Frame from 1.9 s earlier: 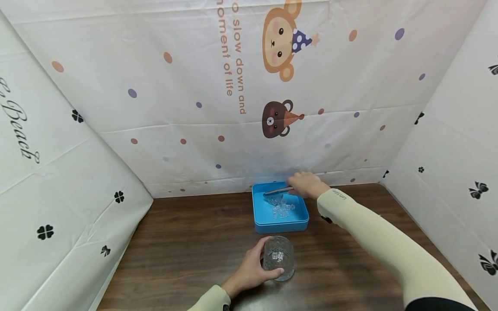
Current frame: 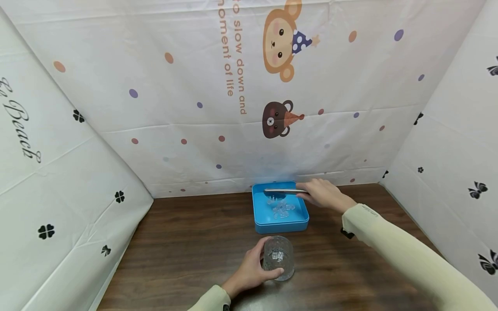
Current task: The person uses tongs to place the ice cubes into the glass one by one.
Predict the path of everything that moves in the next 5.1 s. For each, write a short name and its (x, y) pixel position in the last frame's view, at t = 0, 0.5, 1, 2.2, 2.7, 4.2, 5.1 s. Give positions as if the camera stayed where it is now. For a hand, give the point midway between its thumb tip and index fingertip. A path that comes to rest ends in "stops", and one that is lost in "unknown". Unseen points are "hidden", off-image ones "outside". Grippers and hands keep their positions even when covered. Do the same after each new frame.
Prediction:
metal tongs: (288, 192) (291, 194) (293, 194) (301, 221) (301, 225) (301, 228) (299, 203)
clear ice cube: (273, 200) (276, 202) (277, 203) (278, 230) (278, 235) (275, 256) hidden
right hand: (300, 197) (303, 198) (305, 200) (321, 229) (321, 234) (318, 237) (314, 211)

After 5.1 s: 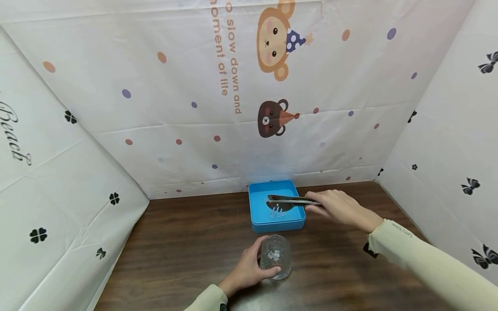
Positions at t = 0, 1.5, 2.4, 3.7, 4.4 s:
metal tongs: (295, 202) (291, 190) (290, 192) (291, 193) (294, 188)
right hand: (310, 209) (303, 191) (302, 193) (302, 194) (307, 193)

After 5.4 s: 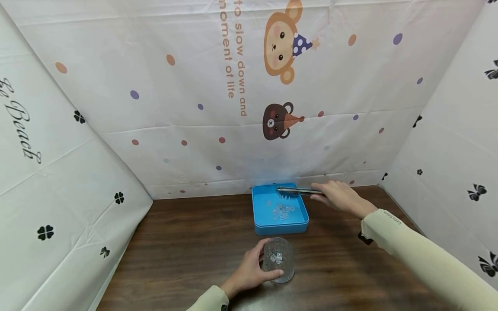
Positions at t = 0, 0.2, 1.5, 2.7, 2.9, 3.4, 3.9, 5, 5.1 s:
metal tongs: (301, 192) (302, 193) (305, 228) (303, 227) (299, 220) (291, 200) (284, 193) stops
clear ice cube: (285, 198) (286, 199) (278, 238) hidden hidden hidden hidden hidden hidden
right hand: (315, 198) (316, 199) (325, 237) (316, 234) (311, 225) (302, 204) (295, 196) (291, 195) (290, 195)

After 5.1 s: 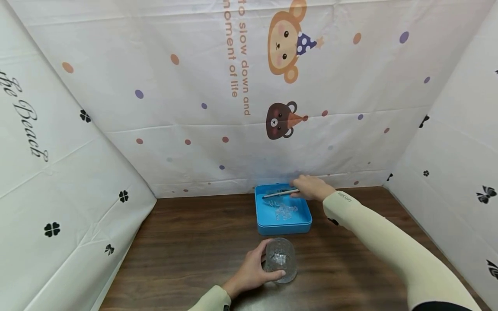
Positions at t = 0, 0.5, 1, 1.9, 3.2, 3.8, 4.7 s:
metal tongs: (284, 193) (284, 194) (285, 194) (289, 187) (301, 193) (304, 212) (308, 228)
clear ice cube: hidden hidden hidden hidden (282, 200) (282, 220) (281, 237)
right hand: (293, 194) (293, 195) (294, 196) (300, 194) (317, 202) (323, 221) (328, 238)

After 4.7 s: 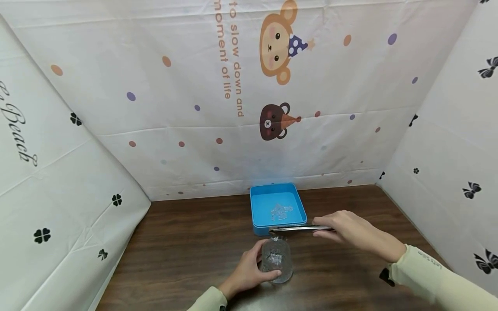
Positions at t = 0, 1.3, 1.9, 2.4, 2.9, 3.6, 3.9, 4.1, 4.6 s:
metal tongs: (303, 228) (302, 222) (300, 199) (294, 190) (291, 192) (287, 195) stops
right hand: (322, 237) (313, 227) (312, 203) (307, 193) (304, 196) (300, 198) stops

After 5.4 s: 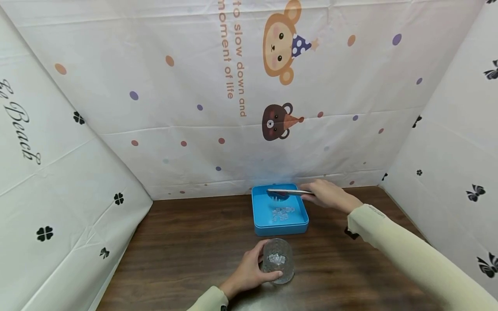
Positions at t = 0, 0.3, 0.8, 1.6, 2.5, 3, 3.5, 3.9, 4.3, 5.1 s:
metal tongs: (292, 193) (293, 193) (296, 193) (299, 213) (300, 231) (299, 232) (300, 232) (299, 231) (300, 215) (294, 201)
clear ice cube: hidden (276, 198) (277, 198) (277, 218) (276, 240) (274, 252) hidden hidden hidden hidden
right hand: (305, 200) (306, 201) (308, 199) (315, 222) (320, 241) (314, 241) (313, 236) (312, 235) (312, 219) (305, 206)

